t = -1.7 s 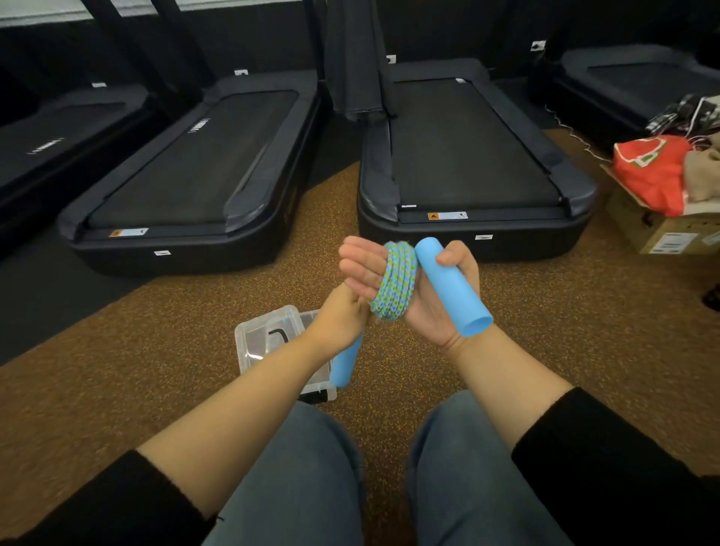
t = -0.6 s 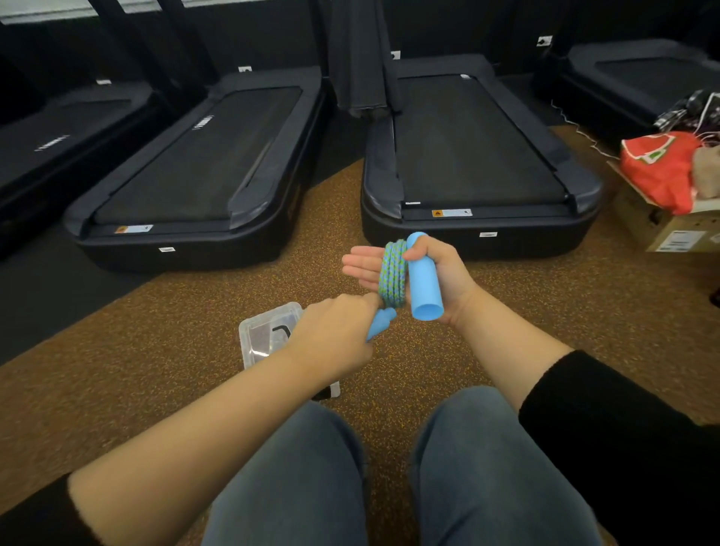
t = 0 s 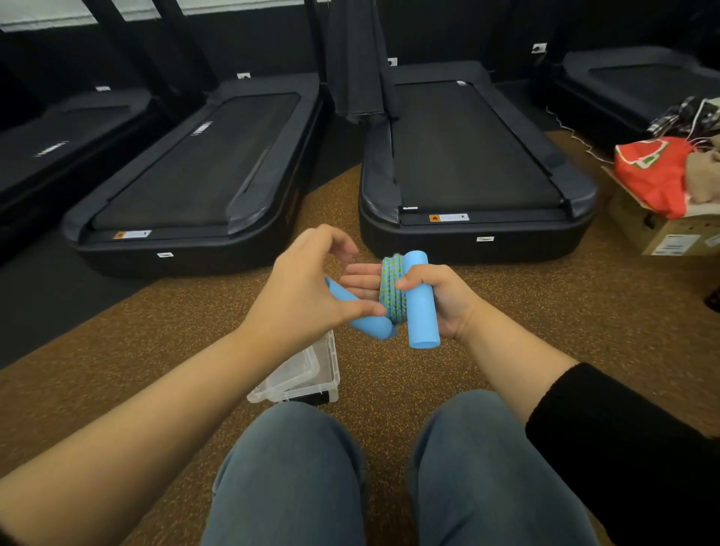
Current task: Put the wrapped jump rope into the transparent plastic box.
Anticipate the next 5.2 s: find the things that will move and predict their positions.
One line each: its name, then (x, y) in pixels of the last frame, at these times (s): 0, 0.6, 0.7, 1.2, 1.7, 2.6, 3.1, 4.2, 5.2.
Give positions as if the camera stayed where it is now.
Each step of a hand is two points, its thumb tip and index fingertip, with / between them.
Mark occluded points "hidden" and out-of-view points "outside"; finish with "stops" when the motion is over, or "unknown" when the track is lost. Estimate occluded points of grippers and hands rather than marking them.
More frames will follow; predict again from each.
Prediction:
jump rope with blue handles: (393, 297) (379, 312) (379, 315) (376, 326) (387, 334) (357, 324) (351, 322) (360, 302) (366, 295)
left hand: (386, 311)/(359, 253) (397, 273)/(362, 245) (396, 296)/(369, 252) (377, 335)/(396, 285) (384, 331)/(394, 314) (388, 331)/(389, 300) (364, 320)/(377, 293) (386, 283)/(377, 271) (390, 313)/(371, 301)
right hand: (389, 287)/(349, 271) (379, 309)/(350, 289) (379, 312)/(352, 294) (374, 324)/(345, 306) (380, 319)/(348, 296) (347, 291)/(330, 292) (373, 325)/(329, 313) (383, 309)/(346, 273) (392, 250)/(349, 277)

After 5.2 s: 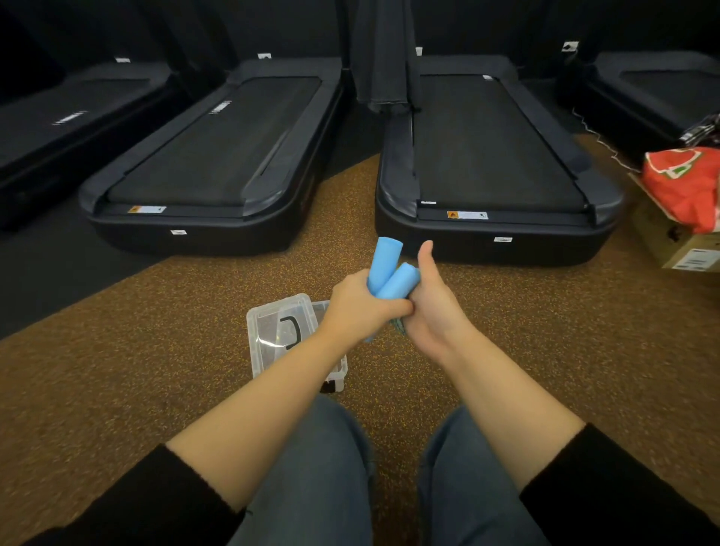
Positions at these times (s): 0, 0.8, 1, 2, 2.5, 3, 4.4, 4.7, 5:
jump rope with blue handles: (390, 287) (402, 274) (405, 266) (410, 288) (421, 292) (425, 285) (396, 295) (383, 288) (369, 290)
left hand: (415, 308)/(395, 294) (426, 287)/(402, 268) (432, 276)/(402, 257) (422, 303)/(429, 272) (437, 312)/(442, 286) (442, 295)/(444, 279) (407, 307)/(409, 286) (395, 289)/(399, 281) (381, 292)/(386, 280)
right hand: (422, 243)/(374, 268) (414, 244)/(382, 259) (413, 236)/(382, 251) (395, 279)/(373, 277) (412, 294)/(380, 284) (402, 274)/(385, 279) (373, 289)/(365, 285) (362, 275)/(361, 282) (349, 278)/(355, 283)

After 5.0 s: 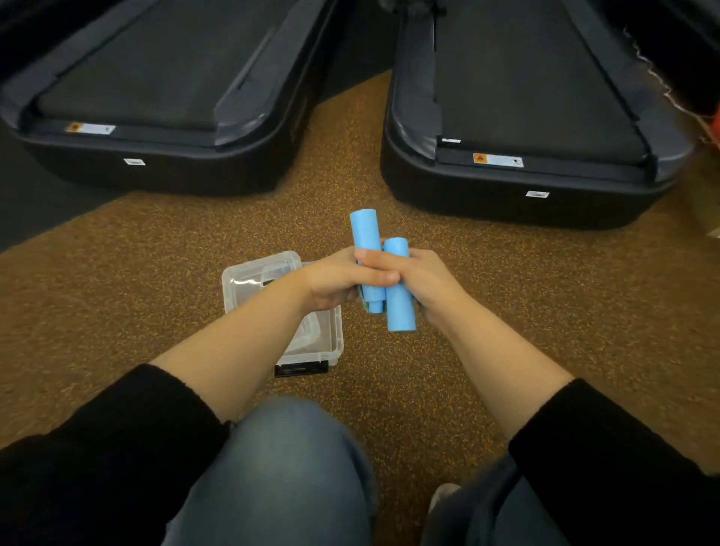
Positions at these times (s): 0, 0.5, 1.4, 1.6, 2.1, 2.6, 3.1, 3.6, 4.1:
jump rope with blue handles: (382, 274) (358, 302) (324, 308) (311, 306) (292, 301) (294, 294) (304, 294) (283, 305) (274, 305)
left hand: (402, 281)/(408, 260) (371, 317)/(379, 300) (343, 318)/(350, 296) (329, 313)/(335, 287) (299, 300)/(313, 280) (317, 292)/(311, 280) (324, 292)/(324, 284) (305, 299)/(307, 288) (284, 304)/(307, 291)
right hand: (356, 255)/(362, 259) (336, 290)/(360, 298) (351, 275)/(344, 290) (357, 278)/(348, 287) (344, 285)/(346, 294) (298, 316)/(313, 287) (310, 307)/(318, 288) (343, 313)/(363, 304) (326, 338)/(339, 327)

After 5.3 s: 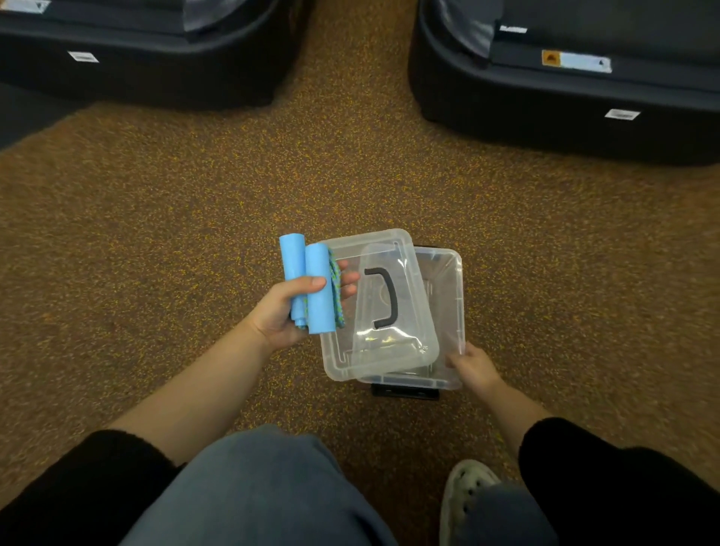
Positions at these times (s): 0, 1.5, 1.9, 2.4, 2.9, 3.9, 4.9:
jump rope with blue handles: (312, 285) (317, 282) (388, 263) (437, 304) (411, 307) (417, 320) (416, 322)
transparent box lid with black handle: (376, 304) (382, 288) (441, 250) (517, 202) (511, 210) (510, 205) (503, 205)
left hand: (330, 287)/(350, 268) (335, 288)/(351, 273) (407, 282)/(417, 270) (457, 319)/(459, 316) (439, 310)/(419, 309) (437, 324)/(404, 315) (434, 322)/(390, 305)
right hand: (448, 353)/(442, 350) (414, 273)/(411, 287) (462, 235)/(456, 251) (531, 193)/(518, 212) (529, 203)/(518, 220) (528, 199)/(516, 214) (519, 198)/(506, 212)

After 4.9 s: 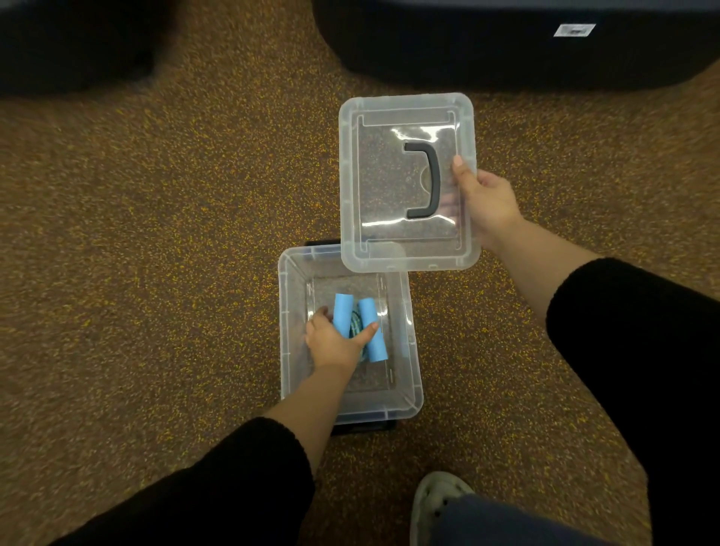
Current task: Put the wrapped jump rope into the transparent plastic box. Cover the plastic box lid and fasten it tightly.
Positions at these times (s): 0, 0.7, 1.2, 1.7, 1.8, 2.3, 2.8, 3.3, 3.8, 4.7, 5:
jump rope with blue handles: (357, 328) (367, 321) (369, 320) (366, 335) (366, 335) (366, 335) (366, 335) (366, 335) (366, 335) (371, 349) (376, 371)
transparent plastic box: (349, 333) (349, 333) (349, 333) (349, 333) (349, 333) (349, 333) (349, 333) (349, 333) (349, 333) (358, 350) (364, 358)
transparent box lid with black handle: (409, 182) (413, 186) (414, 184) (410, 184) (405, 193) (357, 294) (353, 338) (347, 331) (348, 332) (357, 346) (363, 355)
left hand: (378, 324)/(327, 308) (368, 314)/(327, 311) (368, 315)/(330, 310) (292, 277)/(304, 274) (265, 269)/(281, 262) (263, 300)/(284, 298) (271, 347)/(255, 332) (276, 340)/(261, 325) (274, 343)/(281, 369) (257, 355)/(310, 388) (241, 350)/(265, 397)
right hand: (453, 159)/(442, 179) (458, 163)/(447, 183) (460, 161)/(449, 180) (462, 160)/(449, 180) (456, 170)/(443, 189) (413, 263)/(403, 282) (412, 315)/(425, 302) (403, 306)/(417, 289) (399, 305)/(408, 289) (351, 264)/(398, 248) (386, 306)/(415, 278)

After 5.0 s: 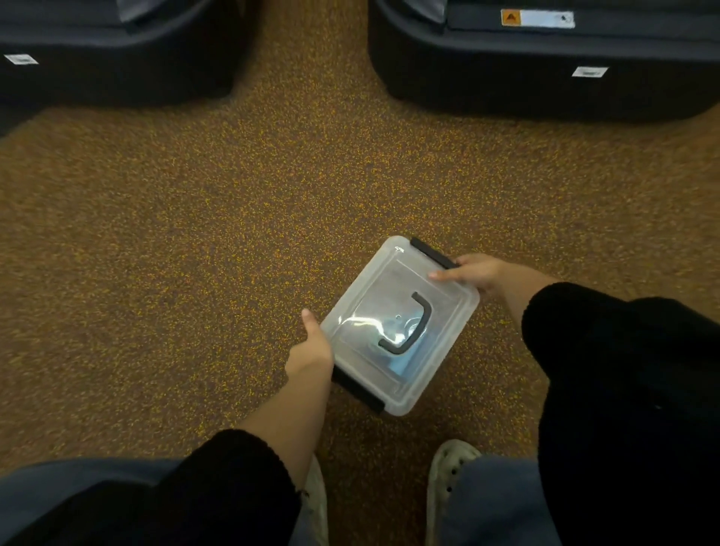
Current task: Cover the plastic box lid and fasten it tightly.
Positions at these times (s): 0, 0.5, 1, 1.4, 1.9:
jump rope with blue handles: (407, 341) (394, 339) (388, 333) (386, 265) (390, 199)
transparent plastic box: (398, 329) (384, 319) (388, 314) (390, 247) (387, 183)
transparent box lid with black handle: (398, 324) (384, 313) (388, 310) (389, 240) (388, 175)
left hand: (303, 308)/(313, 355) (325, 296)/(309, 329) (328, 277)/(304, 291) (330, 208)/(309, 218) (329, 170)/(310, 148)
right hand: (421, 281)/(444, 269) (445, 276)/(457, 288) (457, 299)/(468, 313) (457, 232)/(466, 250) (450, 160)/(459, 168)

